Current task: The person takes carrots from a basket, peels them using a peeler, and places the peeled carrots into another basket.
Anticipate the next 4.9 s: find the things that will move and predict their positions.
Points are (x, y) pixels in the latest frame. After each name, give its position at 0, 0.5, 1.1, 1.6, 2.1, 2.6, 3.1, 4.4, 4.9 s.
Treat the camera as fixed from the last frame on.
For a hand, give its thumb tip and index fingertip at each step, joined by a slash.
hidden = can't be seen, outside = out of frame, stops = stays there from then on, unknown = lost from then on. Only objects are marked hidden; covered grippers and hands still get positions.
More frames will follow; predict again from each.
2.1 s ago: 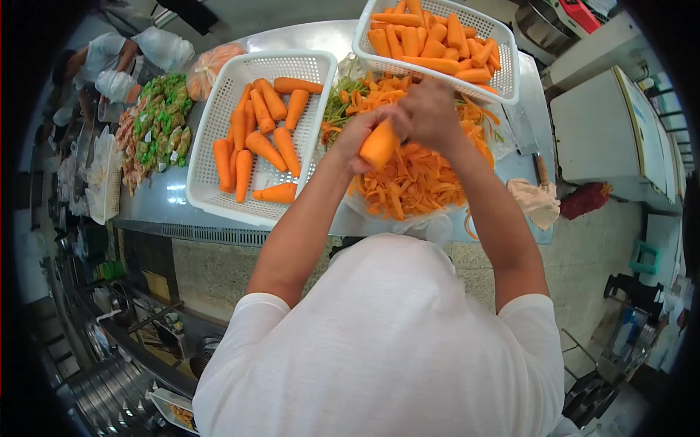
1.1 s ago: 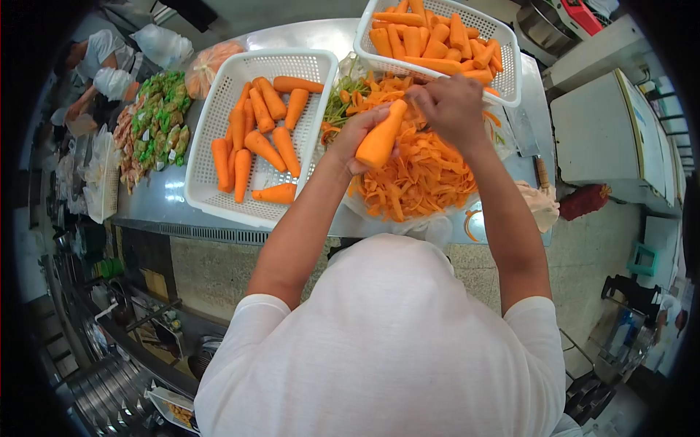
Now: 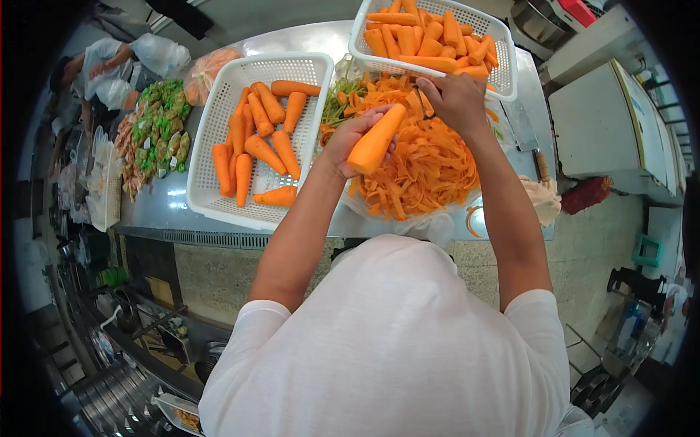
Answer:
black vegetable peeler: (424, 105) (404, 144) (420, 111) (436, 109) (412, 127) (503, 161) (519, 221) (447, 131) (447, 164)
carrot: (376, 140) (374, 134) (378, 141) (374, 141) (379, 147) (410, 64) hidden hidden hidden
carrot: (243, 178) (243, 178) (243, 178) (243, 178) (243, 178) (243, 178) (243, 178) (243, 178) (241, 161)
left hand: (376, 111)/(397, 109) (376, 105)/(395, 106) (378, 113)/(398, 112) (374, 110)/(393, 112) (381, 119)/(400, 120) (410, 48)/(422, 58) (479, 219)/(489, 209) (330, 112)/(321, 114) (248, 159)/(243, 148)
right hand: (418, 85)/(435, 97) (388, 115)/(409, 121) (410, 89)/(429, 97) (433, 89)/(446, 105) (403, 106)/(420, 114) (514, 150)/(504, 163) (505, 220)/(513, 218) (438, 135)/(452, 141) (438, 172)/(449, 176)

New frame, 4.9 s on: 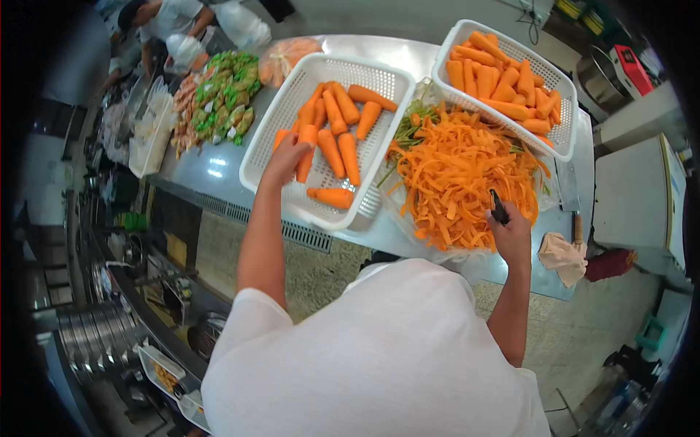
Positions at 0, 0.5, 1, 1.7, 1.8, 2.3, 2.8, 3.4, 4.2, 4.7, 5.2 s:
black vegetable peeler: (499, 208) (476, 179) (480, 177) (488, 162) (488, 156) (489, 152) (492, 155) (505, 178) (489, 176) (499, 146) (504, 162)
carrot: (305, 152) (450, 200) (456, 196) (457, 179) (459, 177) (459, 177) (459, 180) (474, 143) (461, 176) (455, 171) (459, 167)
left hand: (313, 152)/(309, 140) (453, 165)/(454, 166) (467, 163)/(467, 172) (466, 148)/(469, 160) (470, 147)/(470, 159) (469, 145)/(470, 155) (467, 144)/(472, 160) (475, 121)/(467, 108) (467, 139)/(481, 156) (459, 144)/(473, 157) (464, 141)/(479, 151)
right hand: (489, 213)/(498, 220) (482, 160)/(489, 173) (488, 156)/(490, 169) (494, 141)/(497, 159) (492, 138)/(496, 157) (495, 135)/(502, 153) (496, 138)/(501, 154) (513, 162)/(514, 183) (478, 160)/(498, 161) (488, 139)/(508, 146) (494, 142)/(509, 141)

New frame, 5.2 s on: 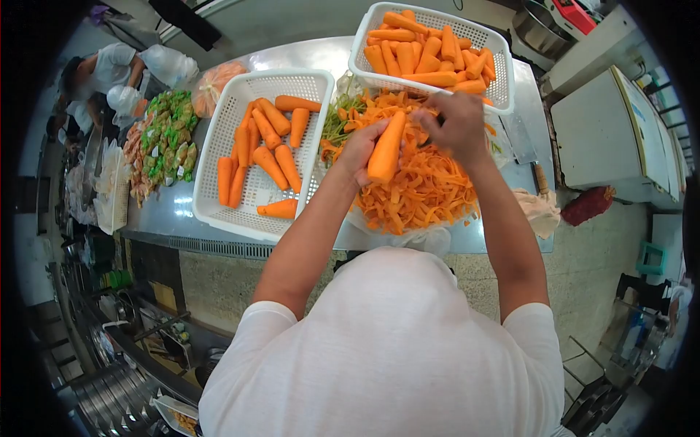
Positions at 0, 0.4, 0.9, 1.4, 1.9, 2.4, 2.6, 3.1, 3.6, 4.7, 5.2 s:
black vegetable peeler: (429, 131) (432, 130) (395, 165) (411, 137) (432, 122) (427, 120) (395, 171) (399, 161) (410, 136) (475, 188) (441, 182)
carrot: (387, 149) (389, 153) (384, 152) (380, 158) (381, 159) (384, 155) (381, 151) (376, 161) (374, 156) hidden hidden
carrot: (269, 167) (269, 167) (269, 167) (269, 167) (269, 167) (269, 167) (269, 167) (269, 167) (269, 167) (269, 168) (252, 152)
left hand: (387, 122)/(405, 128) (393, 128)/(407, 136) (387, 119)/(403, 122) (385, 125)/(398, 130) (388, 134)/(404, 129) (389, 130)/(405, 125) (390, 121)/(405, 115) (386, 125)/(402, 121) (383, 130)/(403, 126) (272, 168)/(256, 165) (246, 142)/(248, 134)
right hand: (413, 115)/(430, 109) (416, 110)/(430, 91) (382, 159)/(389, 132) (397, 126)/(406, 112) (418, 111)/(428, 103) (418, 108)/(428, 102) (387, 149)/(395, 129) (382, 151)/(389, 130) (401, 120)/(411, 110) (481, 169)/(474, 181) (440, 163)/(441, 173)

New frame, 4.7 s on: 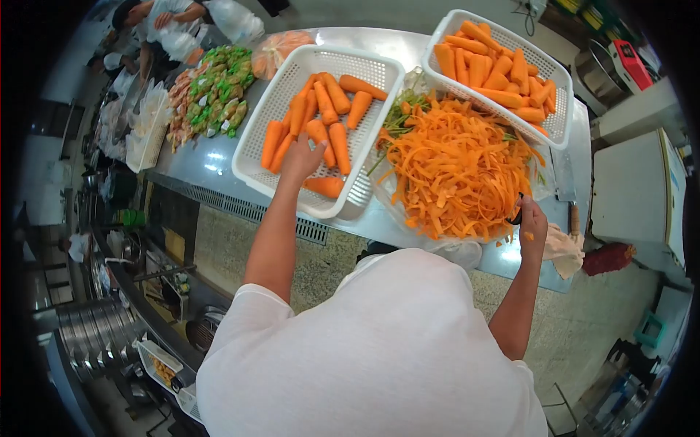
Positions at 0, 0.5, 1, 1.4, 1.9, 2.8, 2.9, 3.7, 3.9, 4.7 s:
black vegetable peeler: (516, 212) (489, 198) (486, 163) (472, 162) (467, 159) (484, 151) (477, 153) (473, 154) (478, 149) (504, 169)
carrot: (320, 142) (307, 124) (449, 197) (451, 185) (453, 178) (457, 180) (456, 176) (456, 174) (453, 174) (466, 117)
left hand: (324, 143)/(307, 136) (305, 111)/(308, 104) (464, 166)/(462, 167) (462, 159)/(457, 159) (455, 145)/(458, 147) (457, 146)/(461, 151) (455, 144)/(461, 148) (456, 139)/(456, 148) (446, 133)/(457, 151) (445, 96)/(464, 105)
right hand: (527, 195)/(517, 206) (494, 180)/(490, 189) (486, 146)/(495, 165) (478, 147)/(486, 163) (478, 136)/(481, 157) (483, 135)/(490, 154) (484, 135)/(486, 155) (483, 131)/(486, 154) (482, 132)/(490, 154) (513, 152)/(517, 174)

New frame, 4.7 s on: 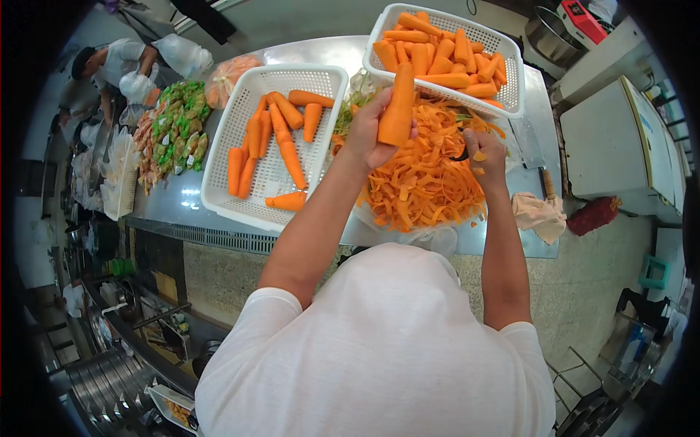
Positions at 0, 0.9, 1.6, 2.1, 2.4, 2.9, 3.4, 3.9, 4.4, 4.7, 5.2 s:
black vegetable peeler: (460, 149) (403, 161) (468, 159) (477, 181) (448, 164) (445, 113) (400, 172) (409, 156) (403, 162) (429, 134) (403, 167)
carrot: (398, 105) (393, 135) (440, 113) (432, 106) (400, 134) (400, 160) (398, 150) (391, 149) (390, 156) (387, 151) (383, 149)
left hand: (383, 90)/(405, 95) (386, 118)/(403, 123) (439, 101)/(430, 94) (432, 96)/(431, 92) (392, 122)/(410, 122) (394, 138)/(412, 138) (393, 132)/(412, 140) (384, 129)/(404, 133) (386, 129)/(405, 133) (386, 132)/(403, 139) (382, 124)/(399, 127)
right hand: (465, 130)/(475, 150) (389, 142)/(416, 139) (477, 145)/(476, 162) (483, 171)/(486, 185) (451, 149)/(463, 163) (433, 99)/(456, 108) (390, 170)/(416, 159) (396, 143)/(421, 136) (389, 149)/(416, 143) (417, 115)/(437, 125) (393, 136)/(418, 139)

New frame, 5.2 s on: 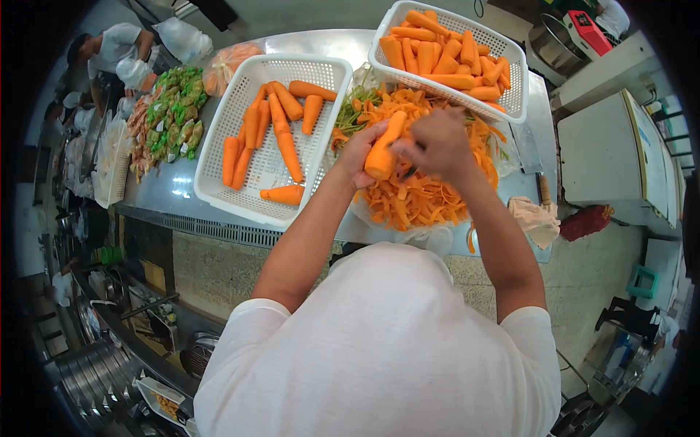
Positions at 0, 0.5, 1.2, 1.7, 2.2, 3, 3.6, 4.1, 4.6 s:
black vegetable peeler: (407, 166) (395, 168) (433, 115) (434, 115) (419, 136) (394, 182) (423, 161) (460, 133) (503, 213)
carrot: (386, 146) (386, 146) (392, 150) (390, 155) (388, 158) (387, 152) (381, 156) (385, 162) (437, 51)
left hand: (387, 121)/(404, 125) (385, 122)/(402, 121) (390, 128)/(410, 133) (397, 130)/(411, 138) (392, 125)/(410, 136) (389, 123)/(407, 127) (382, 126)/(405, 132) (388, 132)/(404, 144) (429, 46)/(433, 49)
right hand: (399, 134)/(424, 138) (383, 158)/(412, 153) (429, 105)/(449, 112) (428, 103)/(448, 113) (408, 119)/(431, 121) (384, 175)/(410, 169) (416, 137)/(440, 147) (456, 119)/(474, 134) (482, 218)/(500, 207)

